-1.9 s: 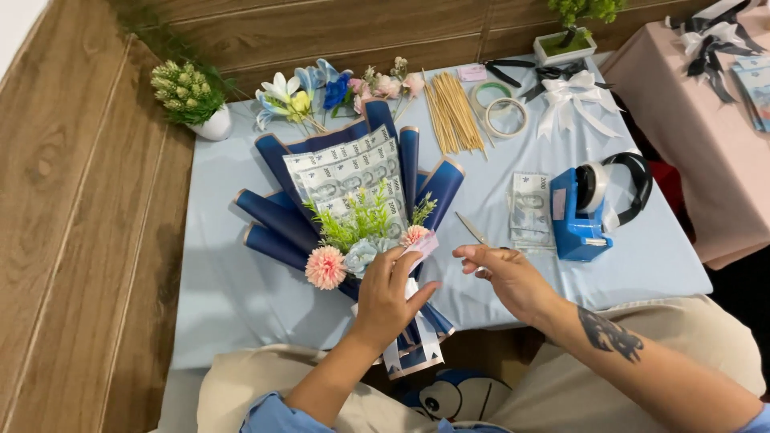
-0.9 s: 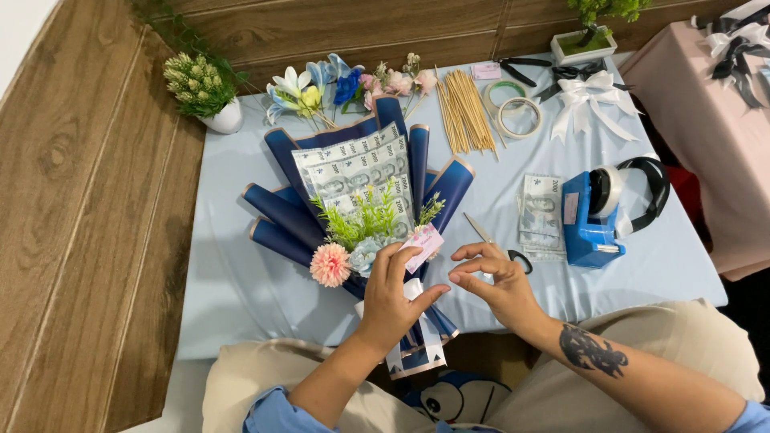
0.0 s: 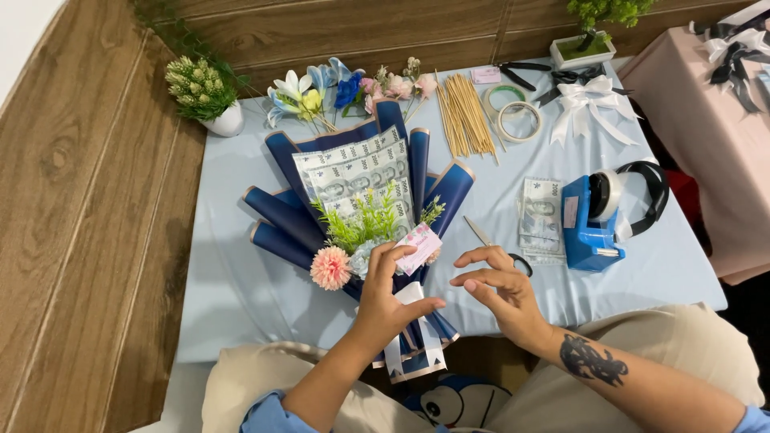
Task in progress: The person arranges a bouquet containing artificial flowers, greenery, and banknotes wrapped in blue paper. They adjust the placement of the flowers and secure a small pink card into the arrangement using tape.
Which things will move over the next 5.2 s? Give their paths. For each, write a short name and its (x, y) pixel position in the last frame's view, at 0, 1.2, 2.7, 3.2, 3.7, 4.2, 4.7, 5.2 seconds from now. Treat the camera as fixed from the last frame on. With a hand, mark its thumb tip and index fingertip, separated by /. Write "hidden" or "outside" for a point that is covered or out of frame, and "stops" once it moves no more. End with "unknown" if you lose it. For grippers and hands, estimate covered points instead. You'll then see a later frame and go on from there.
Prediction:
small pink card: (419, 247) (452, 289) (449, 245) (438, 218) (355, 187) (324, 208) stops
left hand: (443, 300)/(411, 250) (423, 286)/(433, 287) (329, 245)/(333, 232) (331, 232)/(325, 226) (316, 207)/(319, 204) (287, 182)/(317, 199) (325, 204)/(319, 198) (326, 209)/(318, 197)
right hand: (466, 280)/(453, 286) (483, 335)/(453, 291) (470, 246)/(468, 243) (455, 217)/(455, 211) (369, 182)/(368, 182) (331, 197)/(329, 197) stops

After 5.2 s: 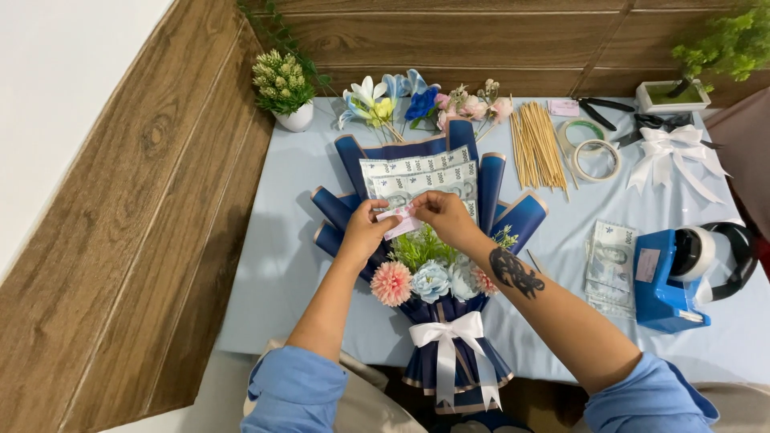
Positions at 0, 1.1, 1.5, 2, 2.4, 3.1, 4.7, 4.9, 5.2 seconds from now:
banknote and flower bouquet in blue paper: (426, 244) (426, 244) (433, 246) (444, 237) (469, 221) (475, 119) (423, 175) (428, 182) (421, 195)
small pink card: (399, 223) (404, 224) (404, 224) (400, 290) hidden hidden hidden hidden hidden
left hand: (400, 222)/(390, 208) (416, 328)/(399, 319) (457, 336)/(437, 319) (471, 350)/(434, 352) (494, 317)/(458, 302) (495, 237)/(472, 206) (458, 278)/(437, 262) (462, 278)/(438, 276) (451, 286)/(432, 279)
right hand: (414, 215)/(410, 209) (497, 330)/(498, 318) (482, 333)/(482, 324) (499, 347)/(535, 335) (514, 324)/(521, 284) (511, 229)/(515, 188) unknown

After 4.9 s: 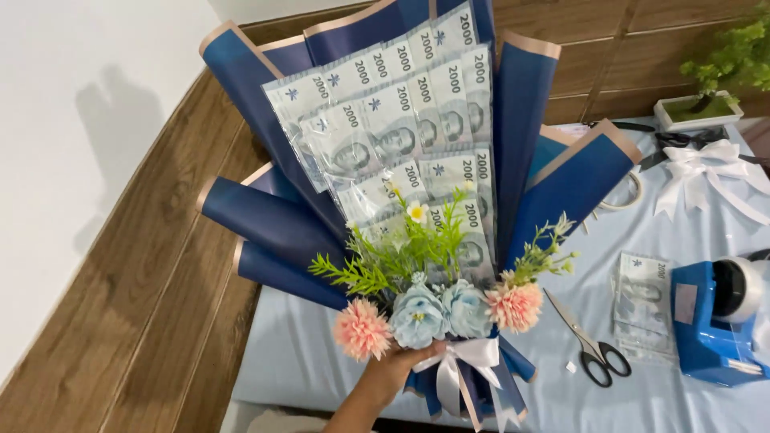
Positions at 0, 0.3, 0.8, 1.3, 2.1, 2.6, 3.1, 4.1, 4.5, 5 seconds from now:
banknote and flower bouquet in blue paper: (417, 235) (414, 245) (446, 233) (462, 259) (472, 259) (477, 246) (475, 238) (447, 240) (442, 220) (438, 224)
small pink card: hidden hidden hidden (484, 375) (424, 326) (411, 314) (417, 301) (407, 290) (406, 260) (410, 291)
left hand: (441, 339)/(429, 334) (434, 347)/(425, 337) (459, 344)/(450, 333) (468, 368)/(460, 335) (492, 371)/(462, 332) (487, 369)/(454, 324) (490, 375)/(455, 320) (459, 360)/(442, 322) (461, 346)/(440, 303) (464, 340)/(445, 298)

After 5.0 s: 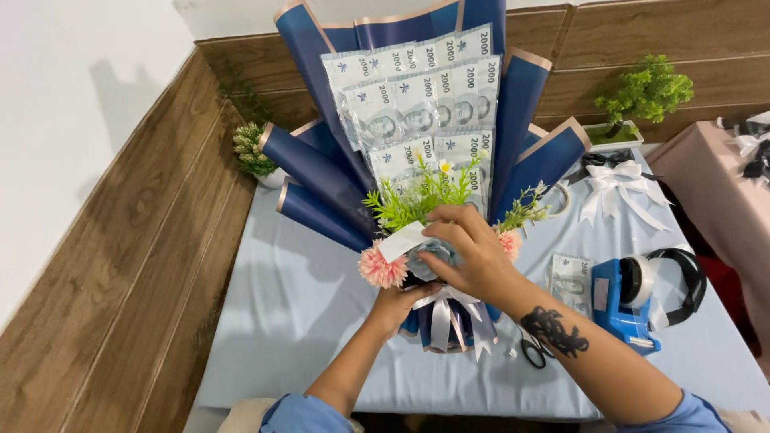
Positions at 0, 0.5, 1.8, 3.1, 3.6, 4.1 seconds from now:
banknote and flower bouquet in blue paper: (427, 192) (428, 198) (440, 189) (453, 226) stops
small pink card: (404, 241) (403, 251) (414, 234) (417, 268) (416, 263) (411, 258)
left hand: (446, 284)/(430, 255) (437, 292)/(424, 261) (446, 296)/(425, 262) (453, 323)/(438, 287) stops
right hand: (420, 250)/(424, 232) (424, 268)/(425, 249) (416, 227)/(418, 232) (429, 269)/(422, 260) (430, 266)/(435, 263) (423, 254)/(428, 250)

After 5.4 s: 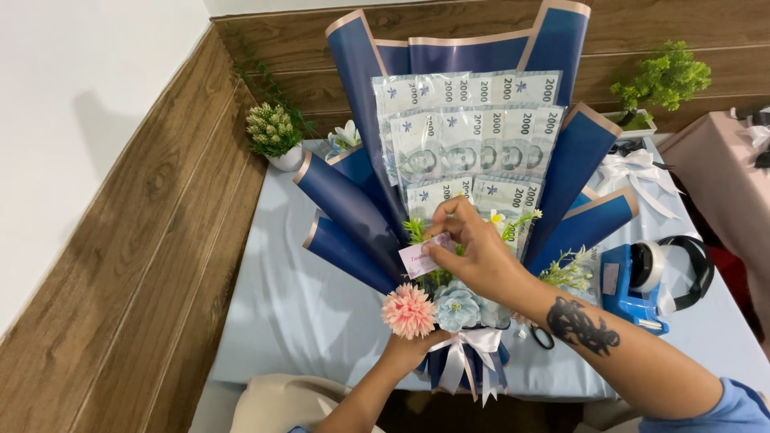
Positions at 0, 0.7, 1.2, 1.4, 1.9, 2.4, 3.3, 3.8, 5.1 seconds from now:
banknote and flower bouquet in blue paper: (463, 216) (450, 225) (454, 228) (450, 231) (442, 263) (437, 295) stops
small pink card: (425, 255) (446, 284) (464, 308) (479, 327) (491, 339) (508, 348) (513, 383) (536, 366) (469, 354)
left hand: (454, 332)/(435, 301) (453, 331)/(442, 302) (447, 332)/(435, 299) (446, 337)/(436, 304) (453, 369)/(436, 335) (442, 384)/(432, 368) (499, 363)/(499, 361) (197, 371)/(199, 417) (427, 338)/(426, 332)
right hand: (427, 246)/(438, 225) (457, 278)/(459, 240) (482, 319)/(475, 309) (504, 340)/(501, 333) (512, 357)/(508, 348) (530, 375)/(527, 366) (545, 420)/(534, 405) (564, 390)/(564, 391) (469, 358)/(466, 355)

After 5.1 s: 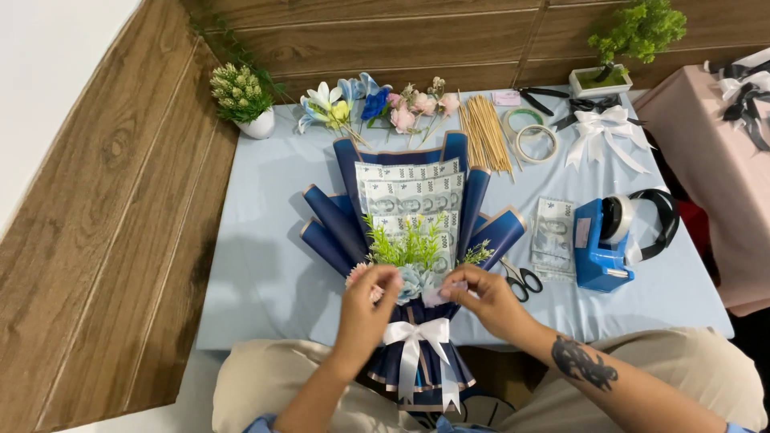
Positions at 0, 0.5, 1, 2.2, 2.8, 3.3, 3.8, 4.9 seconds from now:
banknote and flower bouquet in blue paper: (410, 247) (410, 247) (410, 247) (410, 247) (410, 247) (410, 247) (411, 249) (436, 33)
small pink card: (443, 292) (415, 234) (384, 232) (382, 230) (381, 226) (378, 229) (378, 229) (399, 58)
left hand: (401, 282)/(400, 278) (381, 226)/(383, 226) (378, 216)/(380, 219) (377, 223)/(371, 213) (362, 215)/(361, 212) (348, 265)/(338, 274) (406, 331)/(397, 317) (430, 123)/(410, 99)
right hand: (443, 296)/(440, 293) (413, 230)/(411, 226) (378, 230)/(374, 224) (393, 226)/(394, 204) (398, 227)/(398, 210) (457, 310)/(475, 318) (438, 337)/(439, 322) (453, 118)/(455, 90)

